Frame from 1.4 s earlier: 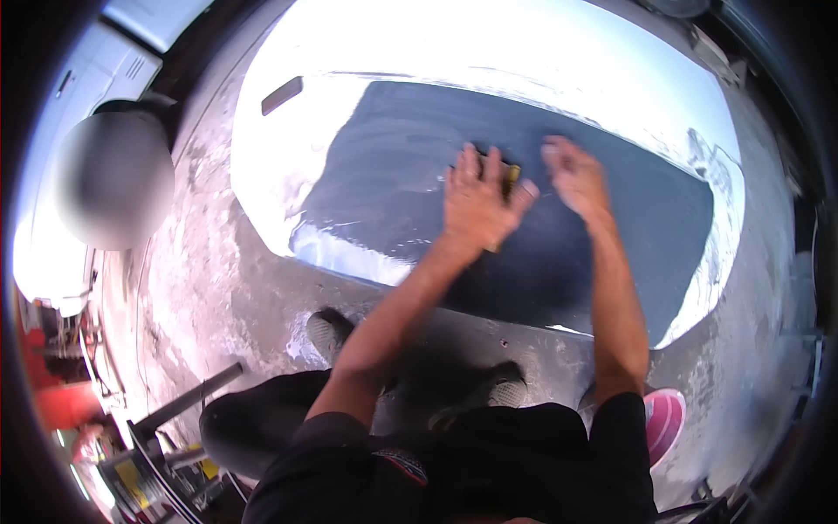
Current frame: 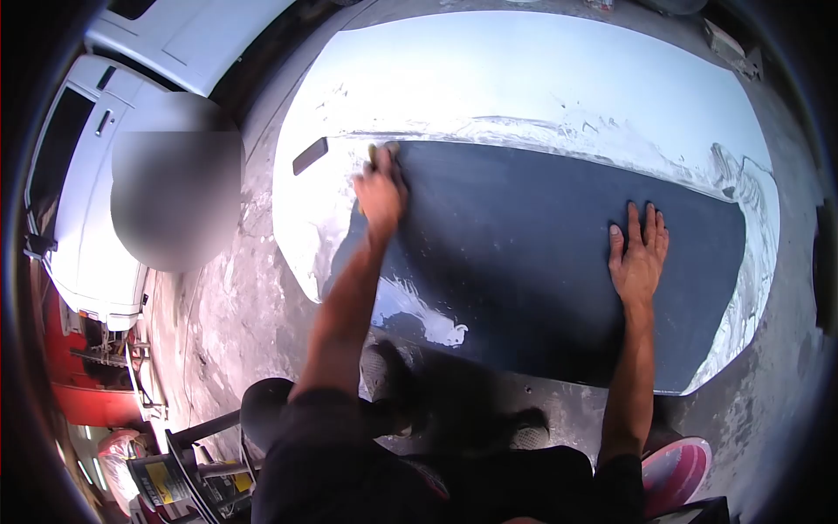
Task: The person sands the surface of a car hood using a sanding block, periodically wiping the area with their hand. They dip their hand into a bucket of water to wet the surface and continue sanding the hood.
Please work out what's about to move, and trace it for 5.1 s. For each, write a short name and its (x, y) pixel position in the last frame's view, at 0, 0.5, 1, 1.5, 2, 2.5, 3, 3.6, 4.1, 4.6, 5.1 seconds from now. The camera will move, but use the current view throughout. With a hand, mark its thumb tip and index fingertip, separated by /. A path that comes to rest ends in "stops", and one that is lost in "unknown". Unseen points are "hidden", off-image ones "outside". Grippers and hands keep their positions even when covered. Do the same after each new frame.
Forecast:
sanding block with yellow sandpaper: (382, 164) (425, 166) (488, 253) (471, 159) (483, 162) (494, 265) (418, 227) (452, 186) (557, 261) (545, 162) (517, 167)
left hand: (401, 179)/(396, 158) (438, 189)/(434, 161) (471, 250)/(477, 221) (489, 188)/(483, 163) (496, 194)/(495, 168) (474, 256)/(481, 230) (415, 236)/(410, 215) (462, 214)/(459, 187) (544, 261)/(551, 229) (553, 188)/(553, 163) (524, 202)/(526, 177)
right hand: (618, 232)/(635, 206) (617, 231)/(635, 206) (617, 234)/(634, 211) (620, 235)/(637, 214) (622, 234)/(638, 213) (617, 239)/(632, 217) (618, 240)/(633, 219) (620, 237)/(635, 216) (624, 242)/(635, 218) (668, 209)/(689, 194) (668, 211)/(688, 196)

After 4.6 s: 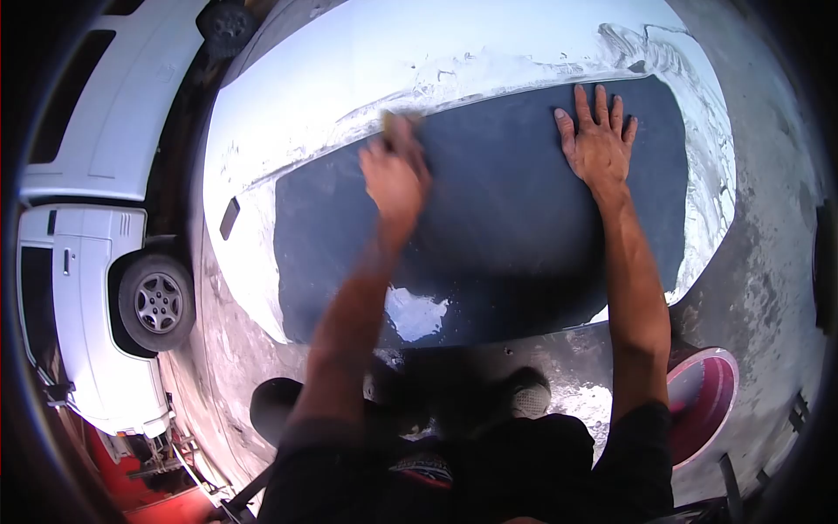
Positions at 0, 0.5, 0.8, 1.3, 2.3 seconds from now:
sanding block with yellow sandpaper: (401, 134) (379, 153) (347, 144) (345, 191) (320, 217)
left hand: (421, 155)/(409, 131) (400, 181)/(392, 157) (369, 172)/(360, 149) (359, 221)/(353, 195) (326, 226)/(315, 209)

